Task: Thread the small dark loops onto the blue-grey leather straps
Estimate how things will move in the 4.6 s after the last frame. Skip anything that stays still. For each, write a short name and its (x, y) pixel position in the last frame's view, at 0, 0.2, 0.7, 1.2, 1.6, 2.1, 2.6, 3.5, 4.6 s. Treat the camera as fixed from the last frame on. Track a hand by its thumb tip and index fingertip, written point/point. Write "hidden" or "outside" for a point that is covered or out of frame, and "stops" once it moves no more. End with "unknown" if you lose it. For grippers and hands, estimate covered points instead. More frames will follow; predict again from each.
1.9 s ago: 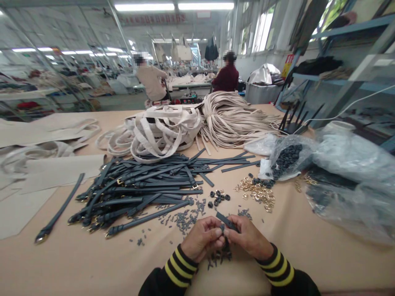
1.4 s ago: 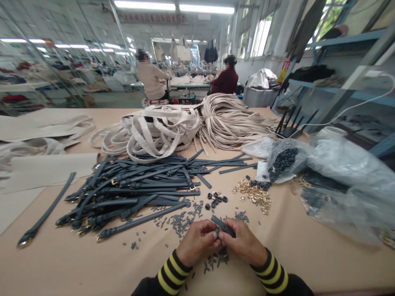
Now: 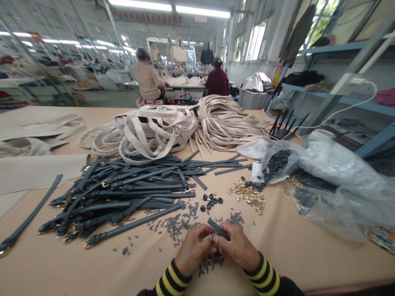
blue-grey leather strap: (218, 229) (215, 230) (217, 235) (216, 233) (215, 238) (238, 209) (253, 197) (238, 210) (224, 228)
gold metal buckle: hidden hidden hidden hidden hidden hidden hidden (234, 217) (217, 216)
left hand: (218, 237)/(217, 238) (215, 233)/(214, 235) (214, 234)/(216, 237) (214, 233)/(211, 236) (211, 236)/(213, 251) (209, 225)/(213, 226) (239, 198)/(237, 197) (235, 217)/(231, 222) (218, 213)/(216, 217)
right hand: (213, 238)/(215, 240) (215, 232)/(215, 237) (220, 239)/(228, 250) (217, 236)/(222, 246) (218, 243)/(222, 252) (243, 215)/(243, 221) (254, 203)/(252, 209) (234, 217)/(235, 219) (231, 231)/(223, 231)

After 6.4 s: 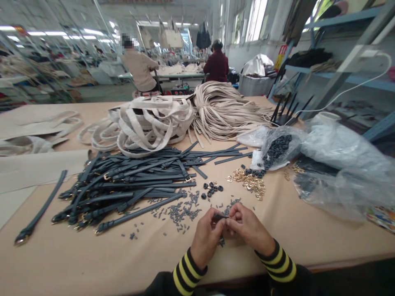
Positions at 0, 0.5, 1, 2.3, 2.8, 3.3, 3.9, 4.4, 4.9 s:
blue-grey leather strap: (221, 217) (226, 238) (226, 248) (235, 209) (232, 208) (235, 198) (238, 205) (234, 201) (234, 200)
gold metal buckle: (228, 215) (229, 231) (222, 249) (208, 211) (207, 211) (209, 212) (210, 216) (209, 213) (207, 213)
small dark loop: hidden hidden hidden (217, 187) (222, 189) (220, 211) (217, 217) (214, 213) (212, 213)
left hand: (227, 220)/(225, 223) (226, 230)/(227, 230) (224, 237)/(224, 247) (214, 209)/(212, 215) (212, 208)/(209, 213) (212, 210)/(209, 215) (214, 213)/(210, 219) (213, 211)/(210, 216) (214, 214)/(215, 217)
right hand: (226, 220)/(231, 218) (228, 237)/(232, 228) (227, 250)/(230, 262) (222, 189)/(221, 188) (224, 189)/(224, 191) (222, 210)/(221, 212) (216, 215)/(216, 216) (215, 213)/(212, 213) (214, 215)/(213, 217)

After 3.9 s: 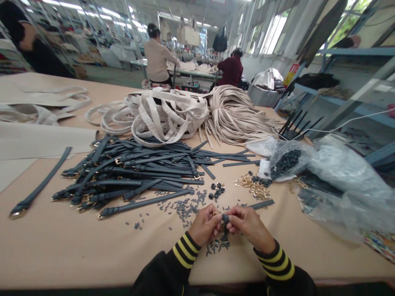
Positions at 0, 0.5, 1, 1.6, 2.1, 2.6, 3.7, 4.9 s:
blue-grey leather strap: (248, 209) (244, 204) (244, 204) (234, 217) (232, 219) (231, 220) (174, 178) hidden
blue-grey leather strap: (241, 164) (241, 164) (241, 164) (241, 164) (241, 164) (241, 164) (241, 164) (220, 205)
left hand: (223, 213)/(218, 218) (222, 211)/(218, 216) (224, 215)/(222, 218) (221, 210)/(218, 218) (225, 216)/(220, 222) (224, 219)/(222, 224) (163, 163)/(159, 161) (210, 198)/(210, 208)
right hand: (226, 215)/(224, 217) (224, 214)/(221, 213) (223, 215)/(222, 218) (232, 221)/(237, 229) (230, 221)/(236, 231) (229, 224)/(236, 236) (251, 193)/(250, 199) (229, 206)/(227, 212)

